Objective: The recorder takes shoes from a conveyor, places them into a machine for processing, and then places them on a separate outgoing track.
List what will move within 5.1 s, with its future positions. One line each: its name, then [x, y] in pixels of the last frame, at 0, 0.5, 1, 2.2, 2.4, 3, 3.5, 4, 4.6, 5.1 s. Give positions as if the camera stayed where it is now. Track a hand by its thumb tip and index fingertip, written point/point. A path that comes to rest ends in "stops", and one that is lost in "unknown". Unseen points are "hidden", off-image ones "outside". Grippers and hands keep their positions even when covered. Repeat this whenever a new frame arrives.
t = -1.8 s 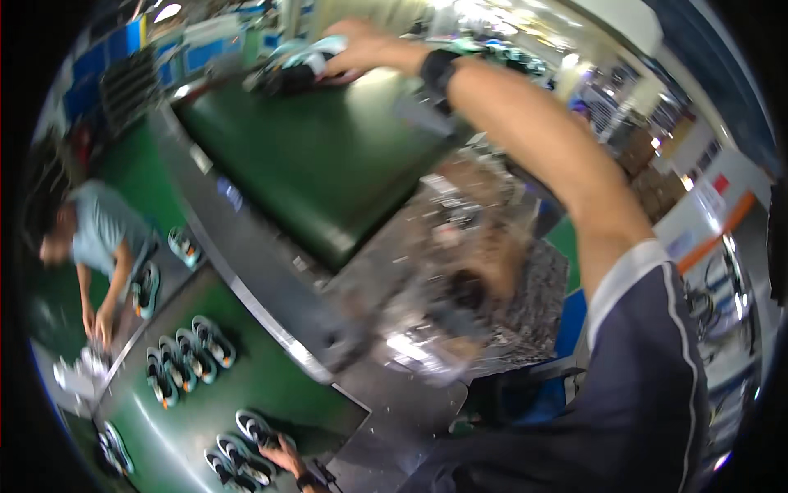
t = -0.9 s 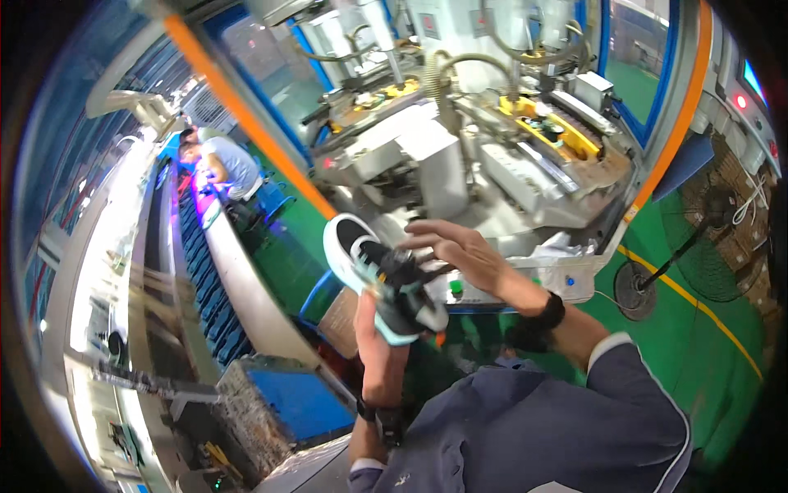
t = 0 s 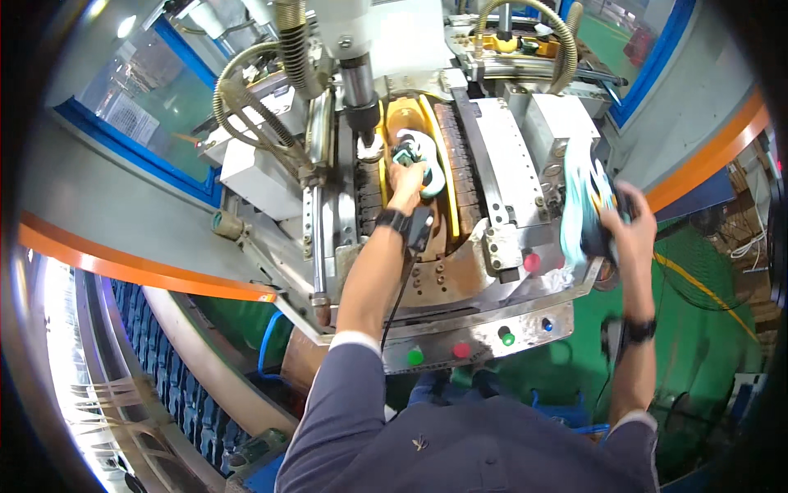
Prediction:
black and mint sneaker: [589, 207] [429, 162] [428, 175] hidden hidden hidden hidden hidden hidden hidden
black and mint sneaker: [419, 161] [302, 378] [352, 459] outside outside stops
black and mint sneaker: hidden hidden hidden hidden hidden hidden outside [622, 260] [661, 163] [500, 123]
black and mint sneaker: hidden hidden hidden hidden hidden hidden hidden [619, 139] [489, 116] [442, 294]
left hand: [422, 165]/[411, 164] [307, 421]/[293, 399] [369, 464]/[364, 453] outside outside outside outside [541, 242]/[528, 225] [507, 130]/[487, 127] [415, 368]/[397, 340]
right hand: [607, 213]/[617, 188] [425, 140]/[435, 131] [398, 325]/[395, 323] unknown

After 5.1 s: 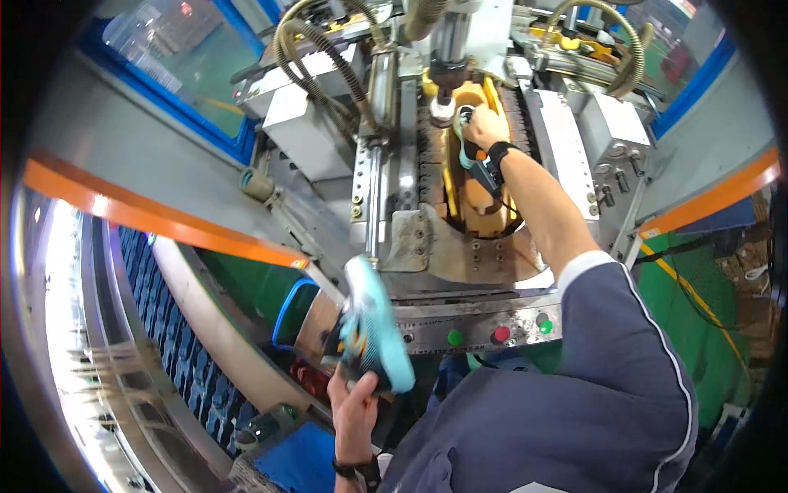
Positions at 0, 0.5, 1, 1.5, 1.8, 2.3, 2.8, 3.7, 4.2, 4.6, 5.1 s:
black and mint sneaker: [372, 328] [380, 447] outside outside outside outside hidden hidden hidden hidden outside
black and mint sneaker: hidden hidden outside outside [150, 488] outside outside [682, 192] [651, 129] [529, 113] [556, 119]
black and mint sneaker: hidden hidden hidden hidden hidden hidden hidden [560, 100] [549, 121] [489, 328] [481, 423]
left hand: [368, 374]/[357, 348] [404, 445]/[400, 433] [427, 490]/[425, 482] outside outside outside outside [574, 128]/[550, 129] [550, 123]/[545, 123] [482, 382]/[453, 351] [492, 436]/[479, 422]
right hand: [464, 127]/[476, 116] [427, 307]/[424, 304] [370, 321]/[365, 318] outside [135, 467]/[118, 459] outside outside [687, 210]/[686, 187] [658, 123]/[661, 114] [522, 97]/[534, 88] [507, 279]/[501, 275]

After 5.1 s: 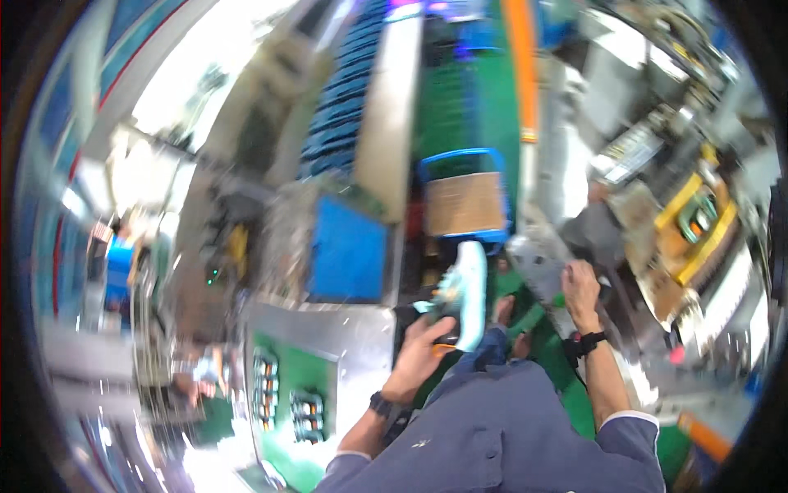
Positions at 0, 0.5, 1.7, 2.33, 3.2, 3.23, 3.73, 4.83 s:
black and mint sneaker: [458, 297] [355, 375] [306, 389] hidden hidden hidden hidden [323, 429]
black and mint sneaker: hidden [143, 282] [149, 269] [186, 290] [729, 393] [728, 401] [760, 330] [733, 247]
black and mint sneaker: hidden hidden hidden hidden [734, 250] [734, 250] [735, 263] [478, 406]
left hand: [445, 322]/[450, 308] [364, 377]/[369, 373] [323, 383]/[317, 394] [284, 356]/[320, 321] [730, 284]/[720, 262] [731, 277]/[722, 259] [730, 265]/[726, 267] [475, 413]/[476, 402]
right hand: [570, 270]/[571, 263] [531, 221]/[531, 213] [148, 245]/[142, 252] [226, 302]/[200, 237] [718, 412]/[729, 405] [718, 419]/[729, 412] unknown

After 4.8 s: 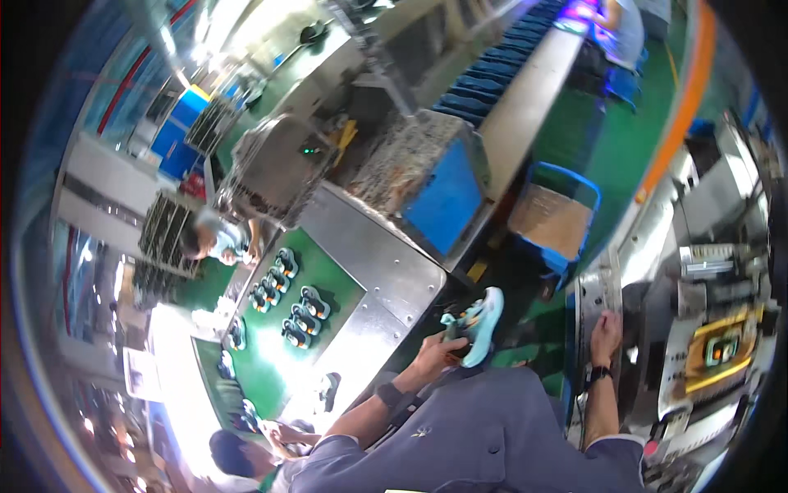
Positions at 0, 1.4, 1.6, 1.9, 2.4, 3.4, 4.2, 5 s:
black and mint sneaker: hidden hidden hidden hidden hidden [713, 401] [535, 342] [371, 338]
black and mint sneaker: [474, 328] [353, 322] [359, 320] [339, 318] stops
black and mint sneaker: hidden hidden [233, 110] [232, 70] [600, 334] hidden [723, 401] [723, 401]
left hand: [464, 339]/[467, 335] [346, 304]/[332, 311] [343, 316]/[327, 316] [355, 272]/[354, 262] [578, 301]/[602, 283] [713, 403]/[713, 397] [517, 362]/[522, 352] [369, 346]/[374, 342]
right hand: [604, 319]/[605, 314] [240, 109]/[232, 109] [240, 97]/[238, 93] [270, 73]/[270, 48] [585, 333]/[633, 309] unknown

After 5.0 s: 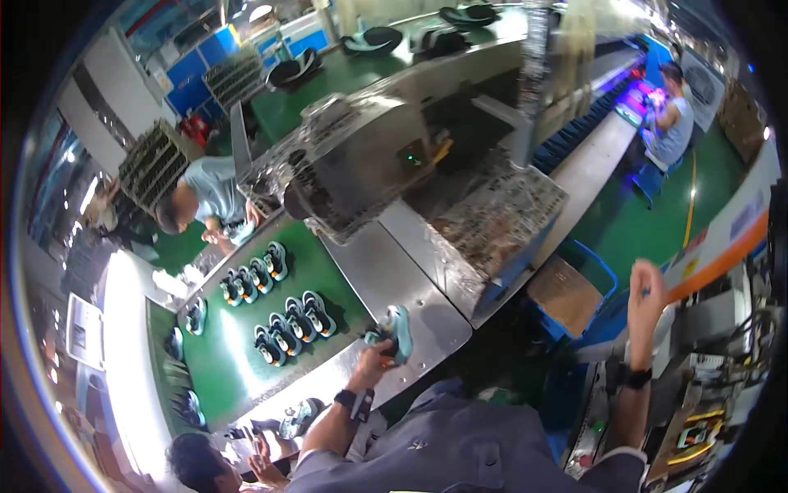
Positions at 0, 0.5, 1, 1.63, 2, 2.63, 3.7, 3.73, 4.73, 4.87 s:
black and mint sneaker: [393, 335] [305, 260] hidden hidden hidden hidden hidden hidden [280, 319] [280, 319]
black and mint sneaker: hidden hidden hidden hidden hidden hidden [631, 479] [624, 480] [359, 389] [334, 356]
black and mint sneaker: [440, 43] [440, 43] [523, 137] [629, 400] hidden hidden hidden hidden hidden hidden
left hand: [390, 342]/[393, 340] [307, 271]/[304, 271] [400, 313]/[406, 317] [612, 365]/[623, 389] outside/[668, 481] outside/[669, 486] [590, 492]/[595, 472] outside/[590, 475] [364, 383]/[367, 383] [344, 354]/[347, 355]
right hand: [636, 274]/[639, 267] [456, 40]/[415, 31] [425, 13]/outside [696, 388]/[693, 376] outside unknown

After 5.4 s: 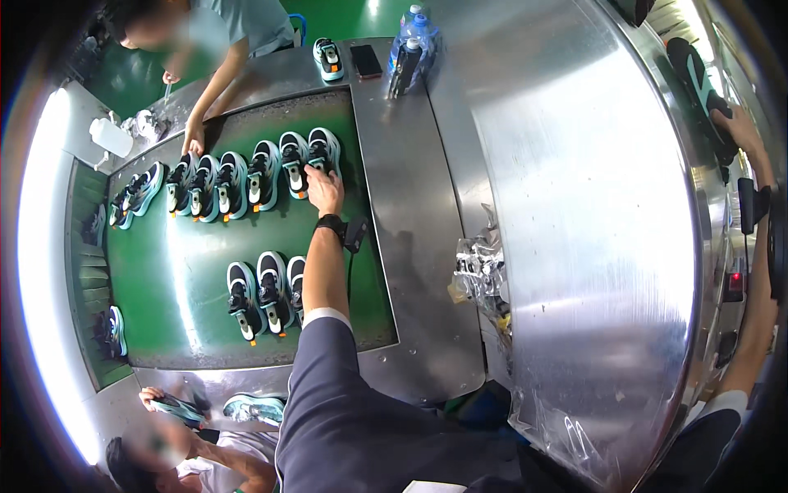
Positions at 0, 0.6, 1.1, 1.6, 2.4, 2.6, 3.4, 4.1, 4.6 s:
black and mint sneaker: [324, 155] hidden hidden hidden hidden hidden [284, 217] stops
black and mint sneaker: hidden hidden hidden outside outside outside outside [311, 348] [312, 324]
black and mint sneaker: [702, 99] hidden outside outside outside outside outside hidden hidden
left hand: [332, 171]/[313, 170] [505, 408]/[488, 424] outside outside outside outside outside [326, 348]/[307, 336] [330, 341]/[306, 334]

